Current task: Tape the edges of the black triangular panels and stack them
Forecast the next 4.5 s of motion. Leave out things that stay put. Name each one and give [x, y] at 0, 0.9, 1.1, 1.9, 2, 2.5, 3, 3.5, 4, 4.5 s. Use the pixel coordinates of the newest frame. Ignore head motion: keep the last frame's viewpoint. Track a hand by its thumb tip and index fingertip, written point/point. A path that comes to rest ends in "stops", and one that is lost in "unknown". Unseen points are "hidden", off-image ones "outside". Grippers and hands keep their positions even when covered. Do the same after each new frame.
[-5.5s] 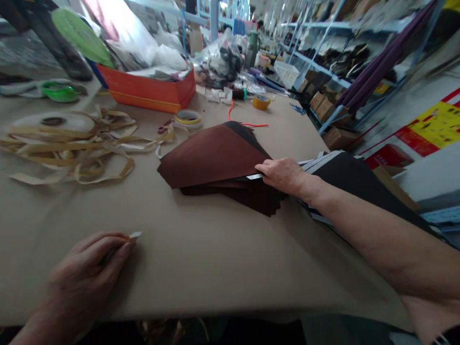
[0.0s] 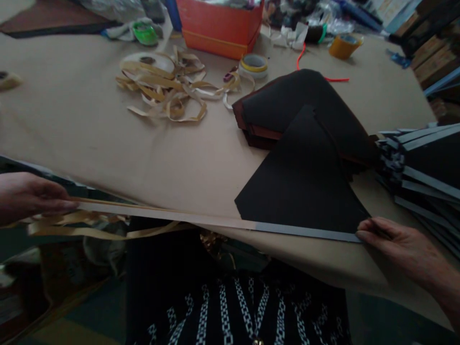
black triangular panel with brown back: [302, 182] [302, 182] [302, 182] [302, 182] [302, 182] [302, 182] [302, 182] [307, 196] [307, 248] [312, 252]
yellow-handled blade knife: [374, 225] [245, 220] [257, 202] [252, 242] [252, 242] [248, 230] [333, 199] [357, 189] [370, 290] [335, 230]
double-sided tape strip: [194, 219] [167, 219] [199, 226] [148, 219] [147, 220] [148, 222] [236, 216] [254, 216] [265, 221] [290, 232]
right hand: [356, 233]/[358, 235] [245, 223]/[248, 222] [255, 213]/[255, 218] [251, 239]/[243, 216] [250, 239]/[242, 216] [249, 237]/[239, 220] [332, 208]/[322, 204] [349, 202]/[349, 205] [365, 295]/[367, 305] [309, 239]/[305, 232]

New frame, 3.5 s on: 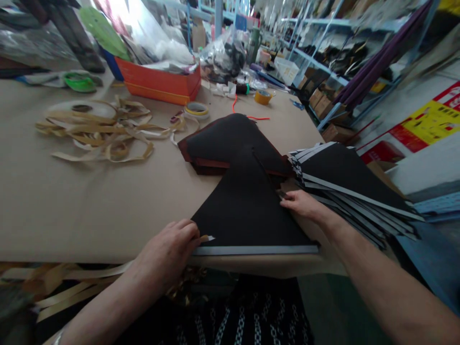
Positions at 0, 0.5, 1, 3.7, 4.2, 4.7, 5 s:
black triangular panel with brown back: [248, 209] [254, 254] stops
yellow-handled blade knife: [284, 196] [306, 272] [263, 231] [299, 190] [277, 200] [202, 234] [207, 234]
double-sided tape strip: [206, 239] [216, 240] [233, 242] [149, 284] [134, 278] [113, 279] [75, 296]
left hand: [202, 237]/[195, 248] [215, 239]/[204, 249] [232, 240]/[226, 254] unknown
right hand: [281, 206]/[282, 209] [302, 278]/[308, 286] [246, 244]/[246, 239] [290, 197]/[294, 196] [267, 208]/[269, 207] [194, 240]/[202, 235] [206, 233]/[206, 242]

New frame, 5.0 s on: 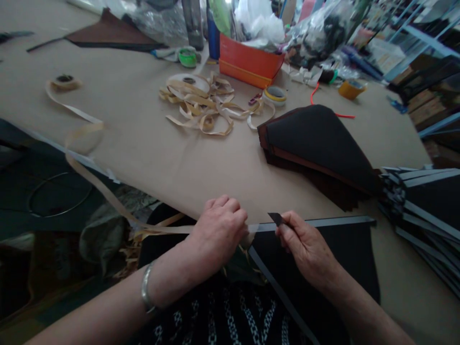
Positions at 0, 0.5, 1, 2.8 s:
black triangular panel: [318, 142] [318, 142] [318, 142] [323, 132]
yellow-handled blade knife: [280, 225] [266, 250] [263, 258] [344, 167]
double-sided tape strip: [176, 230] [175, 231] [180, 220] hidden
left hand: [245, 226]/[241, 227] [245, 224]/[242, 231] [256, 236]/[250, 245] unknown
right hand: [281, 224]/[277, 232] [264, 238]/[260, 217] [260, 239]/[252, 222] [347, 171]/[345, 162]

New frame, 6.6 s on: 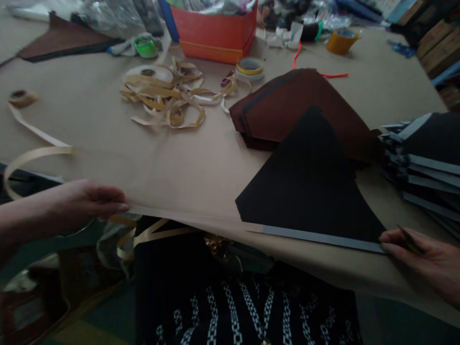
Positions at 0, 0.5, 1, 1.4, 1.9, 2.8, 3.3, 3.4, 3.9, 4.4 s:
black triangular panel: [309, 187] [309, 187] [309, 187] [309, 187] [309, 187] [309, 187] [309, 187] [308, 185] [306, 213] [326, 261]
yellow-handled blade knife: [411, 241] [410, 240] [288, 222] [254, 220] [254, 238] [243, 220] [378, 234] [401, 229] [395, 269] [414, 332]
double-sided tape strip: [201, 220] [198, 218] [182, 220] [143, 224] [142, 222] [216, 224] [254, 225] [257, 226] [153, 221] [264, 239]
right hand: [382, 248]/[381, 246] [382, 247]/[382, 245] [271, 238]/[269, 242] [244, 208]/[239, 212] [252, 229]/[251, 236] [244, 232]/[241, 220] [377, 229]/[370, 233] [402, 221]/[392, 224] [385, 278]/[381, 282] [401, 338]/[386, 335]

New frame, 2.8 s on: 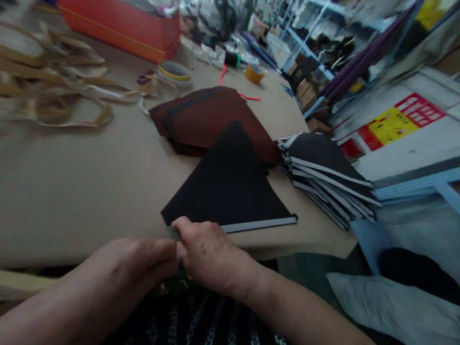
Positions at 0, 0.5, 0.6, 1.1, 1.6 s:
black triangular panel: [230, 187] [230, 187] [235, 186] [238, 210] [247, 244]
yellow-handled blade knife: [177, 233] [281, 213] [293, 206] [295, 235] [306, 271]
double-sided tape strip: [139, 248] [190, 235] [194, 234] [0, 277] [200, 244]
right hand: [178, 245]/[175, 233] [280, 210]/[278, 214] [293, 201]/[290, 205] [290, 243]/[289, 247] [301, 280]/[295, 283]

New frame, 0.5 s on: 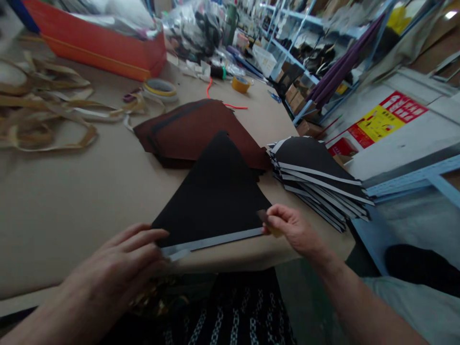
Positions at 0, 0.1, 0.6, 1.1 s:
black triangular panel: [216, 196] [219, 198] [225, 222] [231, 259]
yellow-handled blade knife: [269, 222] [282, 213] [287, 242] [301, 281]
double-sided tape strip: [175, 254] [180, 253] outside [184, 264]
left hand: [158, 260]/[165, 264] [167, 257]/[169, 263] [164, 266]/[158, 282] [174, 261]/[161, 280]
right hand: [267, 219]/[266, 223] [281, 208]/[279, 211] [283, 251]/[282, 256] [295, 291]/[291, 295]

